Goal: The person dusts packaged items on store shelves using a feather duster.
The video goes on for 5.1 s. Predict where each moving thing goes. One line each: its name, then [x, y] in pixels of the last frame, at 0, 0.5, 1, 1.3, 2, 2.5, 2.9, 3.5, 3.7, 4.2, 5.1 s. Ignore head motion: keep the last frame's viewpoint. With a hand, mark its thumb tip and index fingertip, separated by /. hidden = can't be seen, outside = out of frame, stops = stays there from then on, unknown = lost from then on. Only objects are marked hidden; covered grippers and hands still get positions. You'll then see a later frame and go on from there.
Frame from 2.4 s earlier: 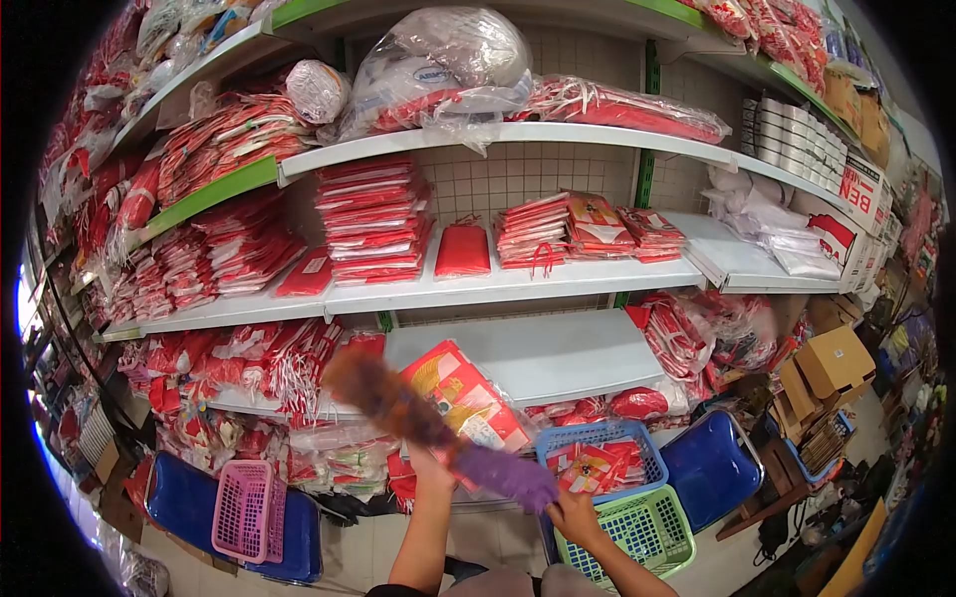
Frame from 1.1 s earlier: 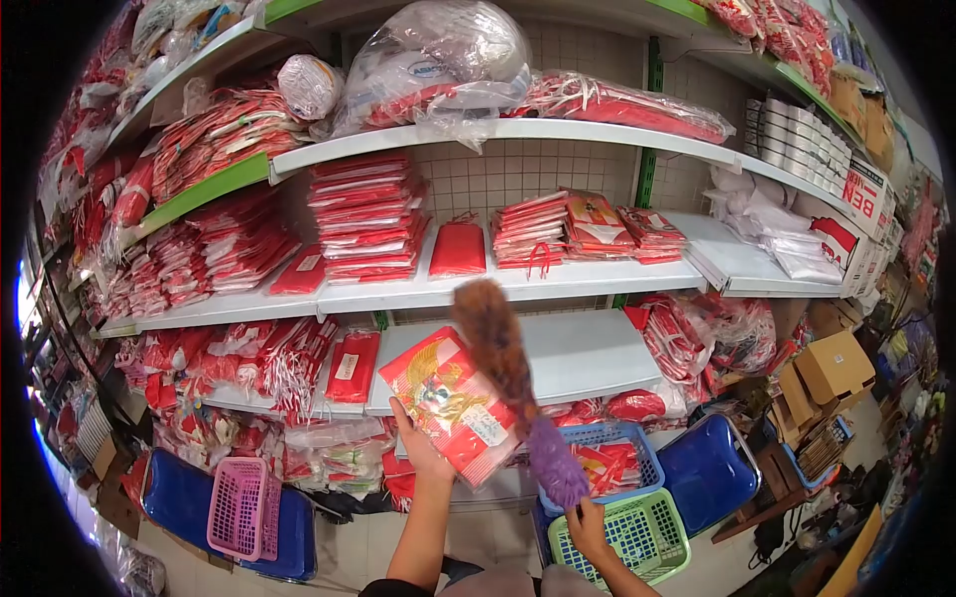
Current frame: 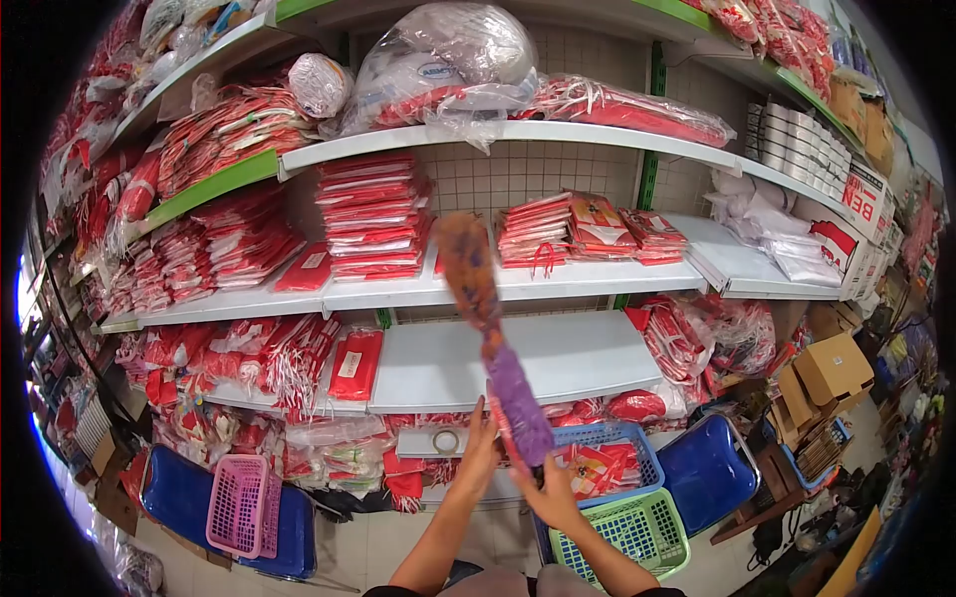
brown and purple feather duster: [497, 355] [485, 423] [488, 425] [473, 456] [500, 418] [504, 456] [495, 411] [513, 354] [515, 360] [554, 341] [554, 341]
red packet with gold eagle emblem: [500, 425] [485, 423] [476, 411] [478, 403] [497, 423] [480, 415] [480, 421] [496, 406] [501, 398] [546, 389] [616, 382]
left hand: [485, 415]/[494, 407] [443, 414]/[472, 410] [419, 411]/[441, 397] [422, 410]/[444, 403] [444, 413]/[482, 396] [422, 407]/[445, 397] [445, 400]/[467, 393] [463, 372]/[487, 367] [468, 363]/[492, 359] [542, 363]/[548, 354] [612, 374]/[603, 342]
right hand: [517, 472]/[530, 457] [552, 508]/[558, 507] [562, 502]/[570, 506] [564, 510]/[572, 508] [569, 503]/[579, 508] [578, 519]/[588, 520] [564, 476]/[572, 473] [543, 394]/[547, 386] [543, 396]/[550, 381] [553, 392]/[564, 361] [656, 412]/[662, 383]

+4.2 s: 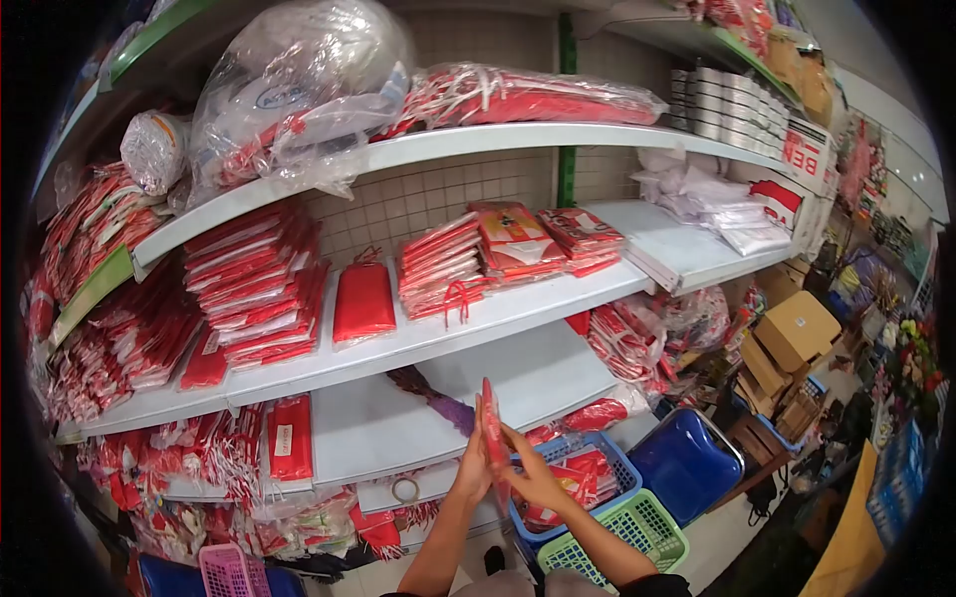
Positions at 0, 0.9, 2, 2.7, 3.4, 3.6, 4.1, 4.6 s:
red packet with gold eagle emblem: [491, 440] [569, 423] [576, 232] [574, 226] stops
left hand: [479, 426]/[484, 409] [564, 443]/[546, 400] [594, 249]/[593, 230] [589, 250]/[583, 238] [586, 250]/[580, 243] [591, 244]/[589, 230] [602, 417]/[609, 389] [546, 532]/[527, 505]
right hand: [498, 465]/[504, 424] [624, 463]/[625, 426] [615, 232]/[619, 225] [613, 231]/[624, 228] [608, 233]/[619, 223] [612, 235]/[624, 220] [621, 426]/[638, 406] [578, 519]/[579, 510]

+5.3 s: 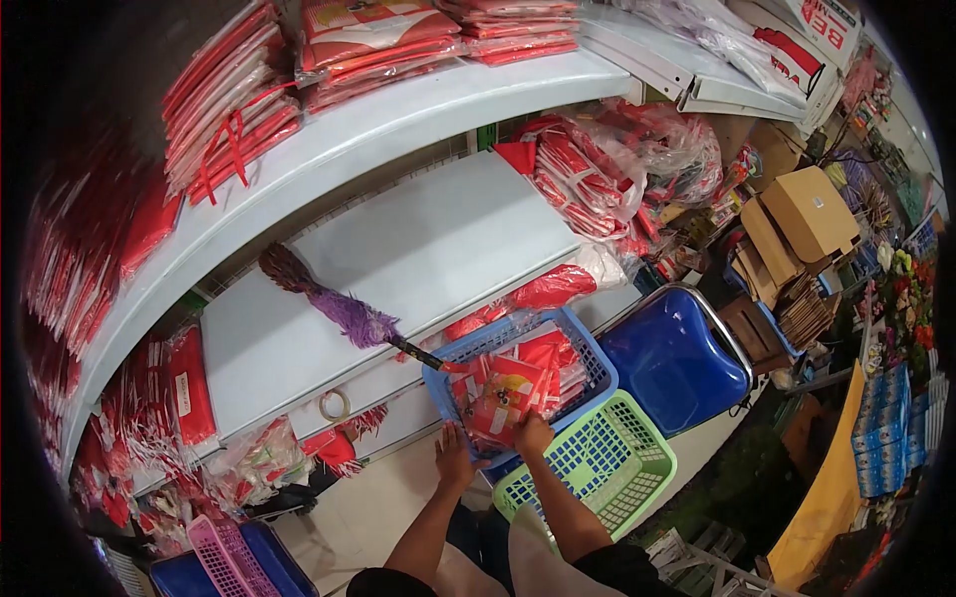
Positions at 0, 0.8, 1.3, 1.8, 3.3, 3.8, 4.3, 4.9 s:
brown and purple feather duster: [344, 310] [344, 310] [299, 321] [309, 347] outside [154, 540] outside [183, 571]
red packet with gold eagle emblem: [505, 397] [475, 435] [265, 434] [237, 450] [192, 524] [195, 576] [165, 519] [179, 544]
left hand: [489, 464]/[455, 424] [414, 420]/[450, 414] [214, 437]/[233, 416] [187, 455]/[203, 432] [171, 572]/[160, 543] [153, 591]/[153, 574] [146, 559]/[133, 540] [149, 579]/[148, 570]
right hand: [518, 421]/[530, 416] [521, 455]/[514, 408] [359, 357]/[366, 338] [363, 410]/[376, 400] outside outside outside outside

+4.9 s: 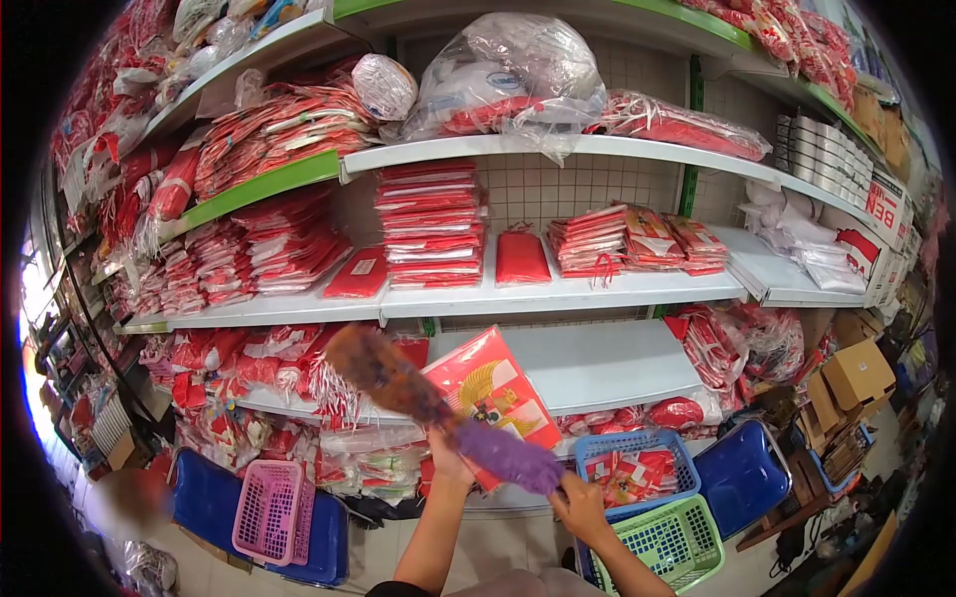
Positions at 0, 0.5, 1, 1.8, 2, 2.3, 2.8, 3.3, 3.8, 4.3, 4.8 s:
brown and purple feather duster: [456, 427] [539, 340] [468, 378] [435, 451] [506, 429] [509, 440] [464, 448] [516, 399] [515, 381] stops
red packet with gold eagle emblem: [490, 404] [518, 448] [498, 430] [478, 430] [446, 431] [450, 427] [497, 433] [491, 442] [496, 439] [498, 424] [610, 431]
left hand: [426, 413]/[463, 399] [472, 414]/[499, 412] [471, 435]/[495, 419] [423, 434]/[459, 415] [409, 430]/[442, 409] [409, 426]/[442, 406] [450, 424]/[483, 409] [452, 422]/[482, 414] [464, 418]/[488, 410] [484, 402]/[508, 398] [576, 434]/[572, 406]
right hand: [554, 488]/[562, 485] [554, 460]/[552, 440] [506, 488]/[520, 473] [535, 511]/[544, 506] [551, 522]/[560, 519] [560, 528]/[569, 524] [559, 503]/[566, 495] [576, 458]/[580, 446] [553, 414]/[554, 401] [522, 430]/[523, 401] [636, 423]/[620, 412]

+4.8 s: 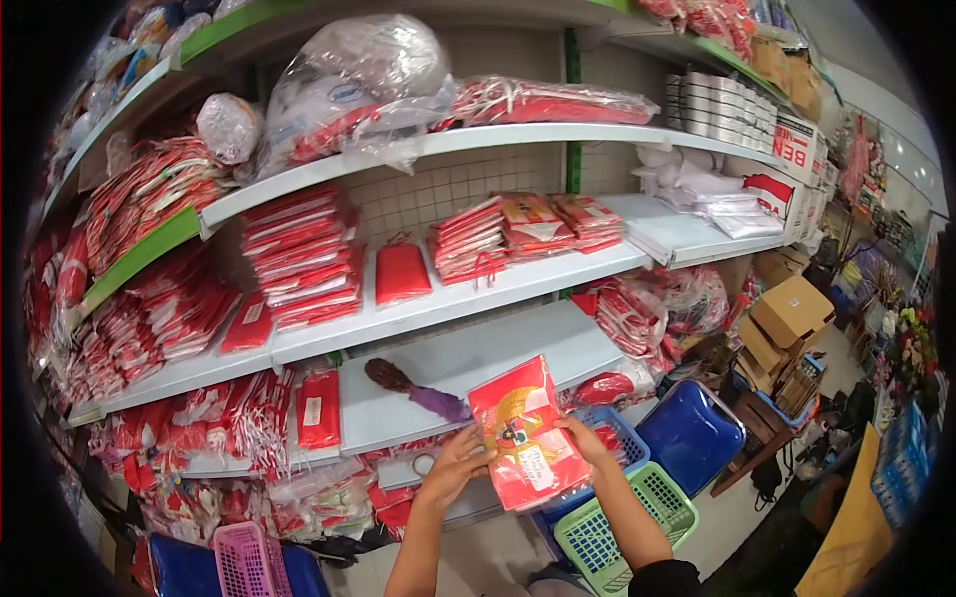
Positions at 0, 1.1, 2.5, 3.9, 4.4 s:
red packet with gold eagle emblem: [527, 433] [604, 228] [585, 207] stops
red packet with gold eagle emblem: [569, 464] [569, 464] [569, 464] [583, 458] [515, 427]
left hand: [485, 450]/[477, 420] [586, 236]/[568, 204] [590, 409]/[589, 393] [560, 493]/[562, 493] [490, 414]/[517, 405]
right hand: [549, 423]/[531, 414] [643, 252]/[646, 230] [631, 380]/[634, 373] [599, 448]/[596, 439] [561, 426]/[557, 414]

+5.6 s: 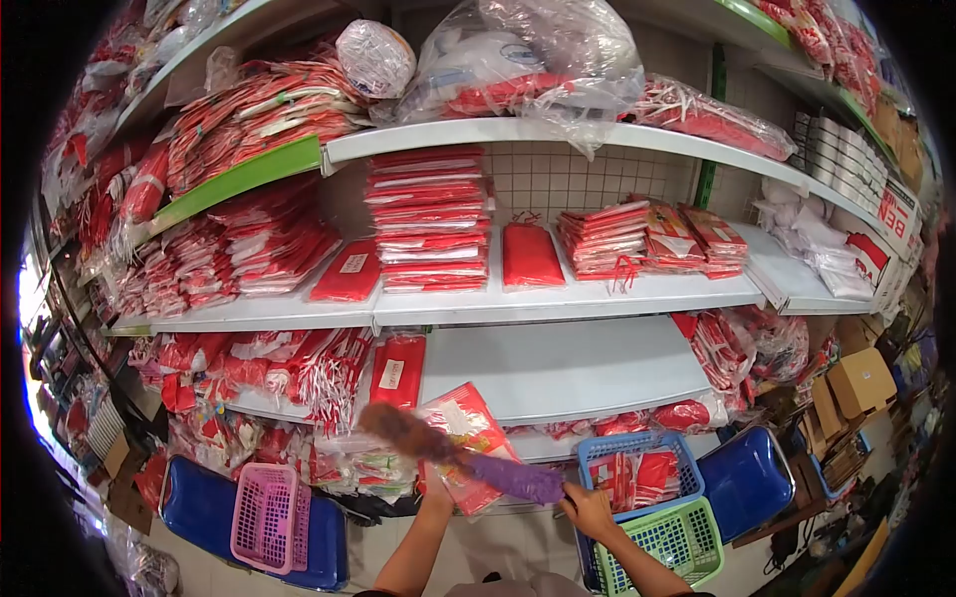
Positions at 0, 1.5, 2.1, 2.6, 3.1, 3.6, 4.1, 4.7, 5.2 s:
brown and purple feather duster: [471, 461] [562, 494] [545, 494] [588, 471] [671, 371] [670, 376] [590, 451] [535, 496] [606, 453]
red packet with gold eagle emblem: [469, 443] [578, 447] [592, 452] [614, 466] [640, 503] [656, 500] [579, 497] [586, 470] [556, 473]
left hand: [428, 445]/[463, 438] [517, 464]/[556, 452] [538, 469]/[577, 474] [556, 469]/[597, 448] [602, 484]/[641, 465] [613, 481]/[606, 465] [535, 480]/[570, 464] [527, 470]/[565, 447] [506, 461]/[544, 439]
right hand: [561, 498]/[567, 486] [657, 541]/[663, 533] [649, 545]/[653, 535] [661, 545]/[666, 535] [681, 497]/[673, 486] [671, 506]/[668, 493] [648, 543]/[654, 533] [642, 549]/[646, 538] [651, 545]/[655, 536]

